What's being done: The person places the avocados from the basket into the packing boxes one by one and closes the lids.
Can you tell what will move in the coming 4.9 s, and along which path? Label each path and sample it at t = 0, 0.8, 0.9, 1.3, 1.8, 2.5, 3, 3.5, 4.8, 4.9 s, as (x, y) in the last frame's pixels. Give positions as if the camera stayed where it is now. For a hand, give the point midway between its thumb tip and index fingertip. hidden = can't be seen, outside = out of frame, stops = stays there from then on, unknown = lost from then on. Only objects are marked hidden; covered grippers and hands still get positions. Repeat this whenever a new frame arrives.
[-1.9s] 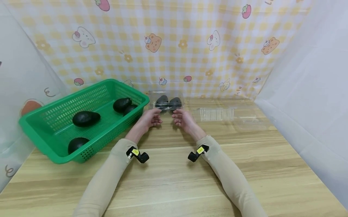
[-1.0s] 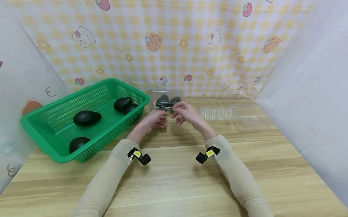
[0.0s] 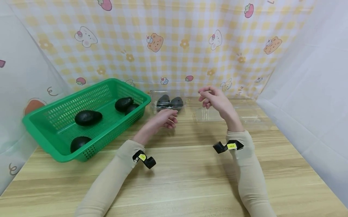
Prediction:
left hand: (175, 114) (183, 114) (184, 113) (187, 114) (192, 114) (196, 112) (198, 117) (196, 122) (193, 127) (192, 127)
right hand: (199, 92) (217, 90) (219, 90) (227, 92) (233, 97) (233, 108) (233, 115) (232, 120) (231, 124) (231, 124)

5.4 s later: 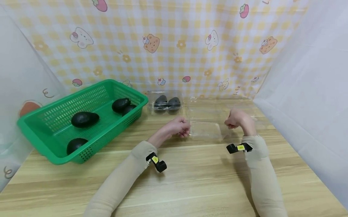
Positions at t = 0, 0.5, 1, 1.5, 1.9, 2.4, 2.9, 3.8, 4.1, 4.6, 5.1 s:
clear plastic clamshell box: (207, 120) (205, 120) (204, 121) (204, 124) (204, 127) (202, 129) (202, 134) (198, 140) (196, 141) (189, 141) (183, 142)
left hand: (187, 127) (186, 129) (186, 131) (186, 134) (185, 130) (183, 132) (181, 136) (177, 143) (174, 144) (167, 146) (161, 146)
right hand: (227, 126) (224, 126) (222, 124) (224, 128) (223, 132) (222, 136) (222, 139) (219, 145) (217, 146) (210, 146) (204, 145)

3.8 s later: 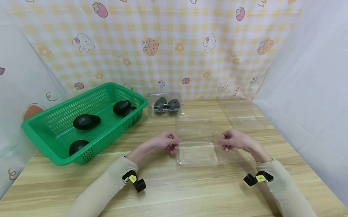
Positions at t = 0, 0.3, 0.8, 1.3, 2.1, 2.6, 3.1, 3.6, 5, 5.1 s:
clear plastic clamshell box: (197, 140) (195, 141) (188, 141) (182, 142) (173, 142) (168, 141) stops
left hand: (176, 143) (173, 144) (167, 146) (160, 147) (151, 148) (146, 147) (145, 146) (141, 141) (115, 125) (113, 124)
right hand: (218, 145) (216, 146) (210, 146) (203, 145) (194, 144) (189, 144) stops

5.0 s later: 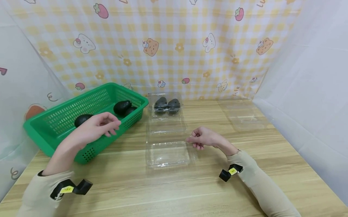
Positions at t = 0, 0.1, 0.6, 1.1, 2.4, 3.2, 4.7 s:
dark avocado: (81, 148) (81, 148) (81, 148) (81, 148) (81, 148) (80, 146) (89, 134)
left hand: (116, 124) (113, 123) (101, 121) (94, 128) (82, 136) (83, 143) (93, 129)

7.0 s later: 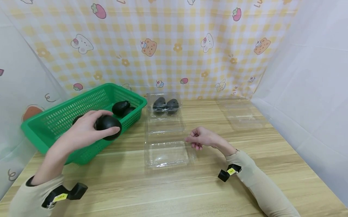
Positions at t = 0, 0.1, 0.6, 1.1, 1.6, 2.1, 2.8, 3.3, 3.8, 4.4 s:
dark avocado: (108, 127) (110, 127) (124, 131) (136, 136) (152, 142) (160, 146) (167, 150) (172, 151) (175, 151) (179, 151)
left hand: (113, 122) (115, 122) (128, 126) (141, 132) (156, 138) (164, 143) (172, 149) (177, 149) (180, 149) (184, 148)

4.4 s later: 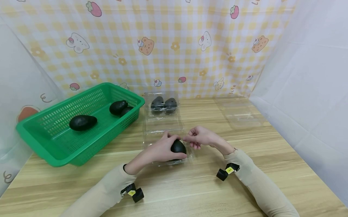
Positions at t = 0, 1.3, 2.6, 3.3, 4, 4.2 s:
left hand: (183, 147) (181, 144) (173, 137) (163, 122) (148, 111) (145, 109)

